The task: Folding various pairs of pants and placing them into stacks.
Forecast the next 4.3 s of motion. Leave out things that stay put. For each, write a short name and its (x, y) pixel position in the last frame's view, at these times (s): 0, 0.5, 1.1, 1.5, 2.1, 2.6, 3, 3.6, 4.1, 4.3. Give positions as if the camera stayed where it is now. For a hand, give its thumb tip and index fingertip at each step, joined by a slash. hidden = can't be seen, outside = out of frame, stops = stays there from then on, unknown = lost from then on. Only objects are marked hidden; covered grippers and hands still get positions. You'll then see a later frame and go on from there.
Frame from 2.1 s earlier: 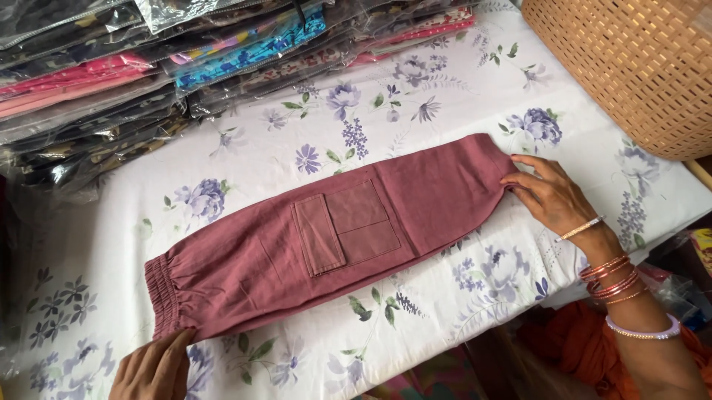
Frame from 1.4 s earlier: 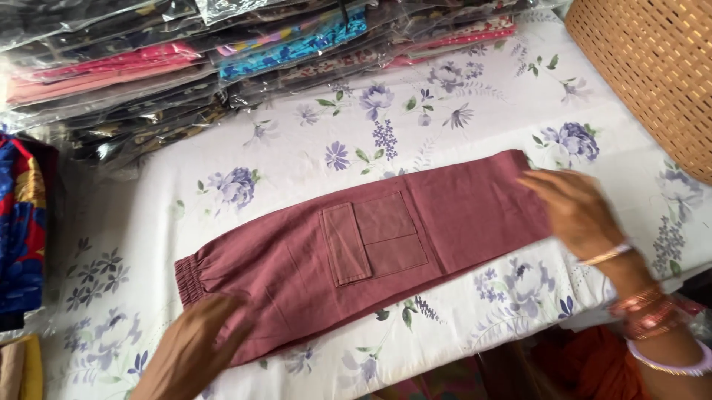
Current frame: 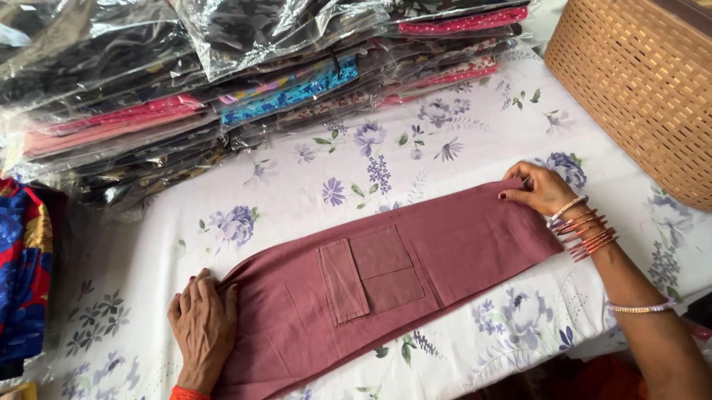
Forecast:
mauve cargo pants: (369, 278) (367, 277) (367, 277) (367, 277) (367, 277) (367, 277) (371, 275) (363, 274) (371, 267) (354, 300)
left hand: (234, 290)/(213, 277) (296, 290)/(273, 254) (241, 311)/(211, 279) (350, 336)/(342, 289) (320, 317)/(312, 284) (257, 325)/(231, 284) outside/(251, 361) (180, 360)/(175, 346) (154, 360)/(144, 349) (73, 390)/(74, 377)
right hand: (503, 201)/(510, 184) (417, 281)/(407, 234) (487, 203)/(498, 166) (386, 323)/(361, 285) (397, 303)/(375, 257) (485, 210)/(485, 174) (475, 216)/(475, 177) (452, 286)/(427, 250) (545, 239)/(533, 223) (560, 218)/(558, 209)

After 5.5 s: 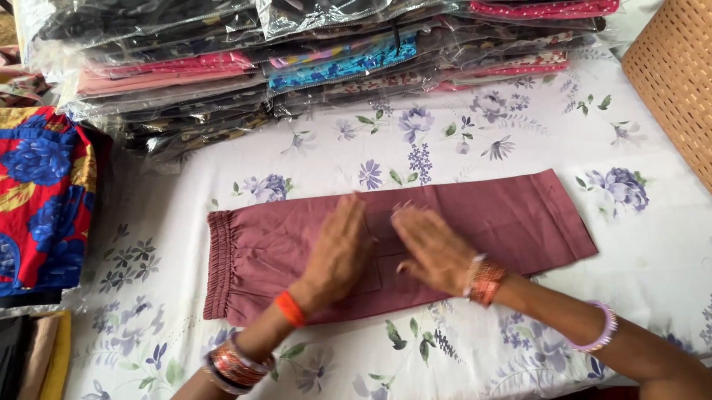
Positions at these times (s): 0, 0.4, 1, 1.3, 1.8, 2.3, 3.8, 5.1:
mauve cargo pants: (384, 250) (384, 250) (384, 250) (384, 250) (384, 250) (384, 250) (387, 238) (403, 268)
left hand: (363, 242)/(355, 203) (264, 240)/(252, 209) (365, 270)/(350, 224) (291, 290)/(271, 246) (292, 270)/(278, 230) (295, 233)/(304, 214) (186, 196)/(199, 192) (231, 340)/(241, 318)
right hand: (408, 258)/(404, 211) (517, 203)/(527, 168) (412, 266)/(409, 219) (481, 241)/(483, 198) (497, 225)/(509, 184) (467, 205)/(470, 168) (536, 167)/(540, 155) (585, 279)/(573, 245)

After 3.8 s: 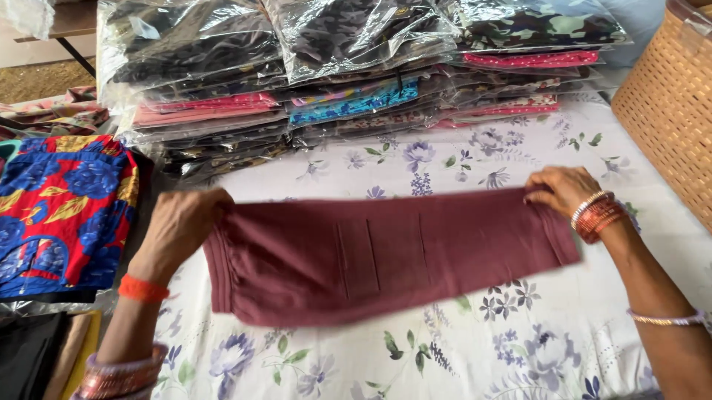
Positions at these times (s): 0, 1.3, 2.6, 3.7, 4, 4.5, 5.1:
mauve cargo pants: (387, 256) (403, 286) (396, 281) (407, 283) (407, 286) (406, 280) (388, 271)
left hand: (217, 209)/(227, 207) (243, 341)/(253, 323) (358, 307)/(352, 259) (386, 340)/(392, 323) (410, 338)/(419, 319) (405, 274)/(418, 264) (418, 257)/(434, 261)
right hand: (529, 198)/(532, 188) (580, 306)/(567, 273) (426, 303)/(422, 259) (564, 262)/(590, 250) (564, 267)/(593, 251) (567, 246)/(568, 232) (515, 228)/(505, 199)

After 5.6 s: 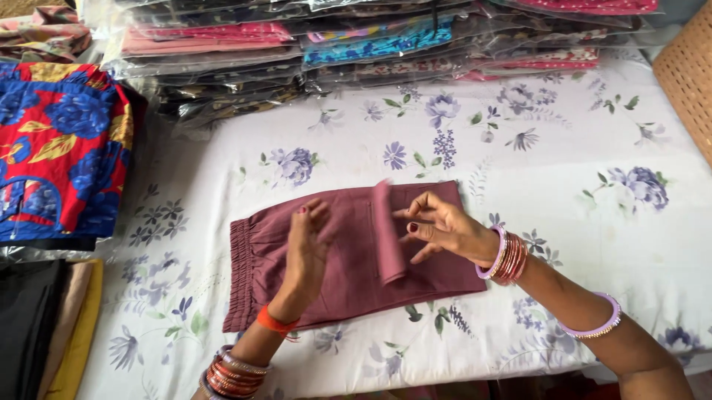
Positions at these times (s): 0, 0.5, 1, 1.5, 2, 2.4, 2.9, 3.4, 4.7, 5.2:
mauve cargo pants: (362, 253) (340, 259) (340, 259) (340, 259) (340, 259) (352, 259) (387, 255) (319, 276) stops
left hand: (303, 213)/(321, 201) (402, 245)/(383, 198) (356, 244)/(331, 205) (324, 225)/(305, 190) (325, 239)/(328, 217) (327, 242)/(328, 222) (354, 235)/(368, 216) (360, 287)/(384, 281) (339, 259)/(335, 220) (333, 256)/(324, 212)
right hand: (416, 225)/(414, 210) (405, 247)/(401, 201) (418, 226)/(418, 183) (439, 254)/(442, 208) (455, 242)/(462, 200) (447, 244)/(436, 208) (474, 209)/(455, 172) (333, 259)/(318, 225) (356, 286)/(353, 226) (342, 250)/(339, 199)

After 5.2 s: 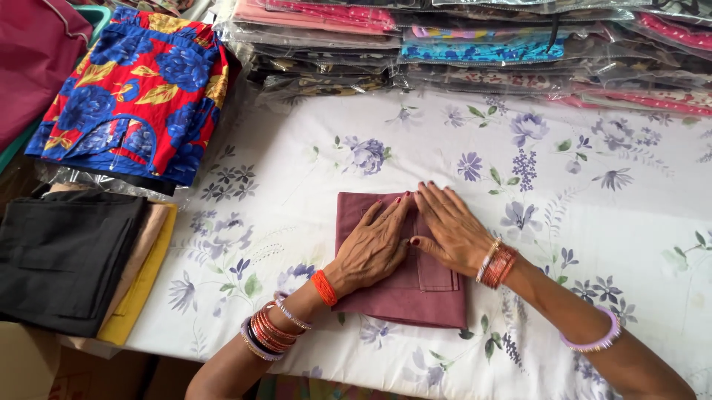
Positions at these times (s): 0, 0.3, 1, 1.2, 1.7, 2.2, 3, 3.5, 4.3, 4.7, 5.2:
mauve cargo pants: (400, 262) (400, 262) (400, 262) (400, 262) (400, 259) (396, 251) (43, 210) (67, 221) stops
left hand: (408, 246)/(409, 200) (405, 245)/(407, 201) (343, 214)/(317, 190) (354, 254)/(326, 225) (355, 241)/(347, 223) (355, 249)/(343, 221) outside (2, 292)/outside outside outside outside
right hand: (416, 243)/(422, 192) (421, 247)/(426, 196) (434, 309)/(431, 250) (438, 305)/(437, 248) (448, 280)/(445, 238) (445, 273)/(435, 229) (95, 182)/(39, 162) (170, 245)/(140, 245) (423, 228)/(408, 220) (417, 231)/(406, 230) (398, 248)/(381, 242)

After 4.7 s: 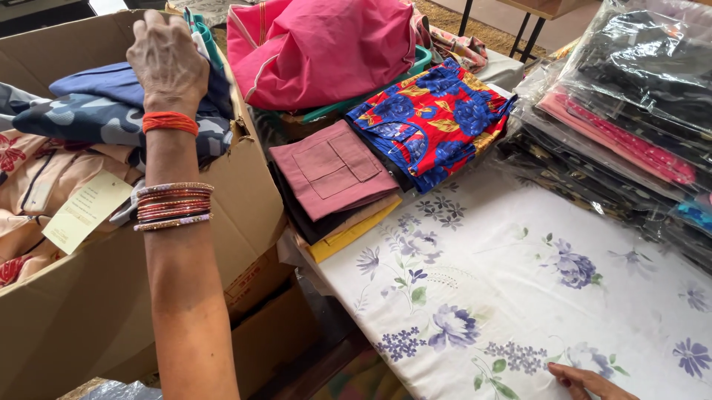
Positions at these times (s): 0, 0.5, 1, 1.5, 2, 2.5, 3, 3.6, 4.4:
navy blue cargo pants: (120, 84) (214, 89) (593, 353) outside outside outside outside outside outside
left hand: (184, 36)/(177, 36) (320, 33)/(320, 55) (646, 286)/(619, 288) outside outside outside outside outside (525, 246)/(537, 249)
right hand: (566, 375)/(553, 365) (550, 374)/(536, 355) (617, 317)/(637, 293) outside outside outside outside outside outside

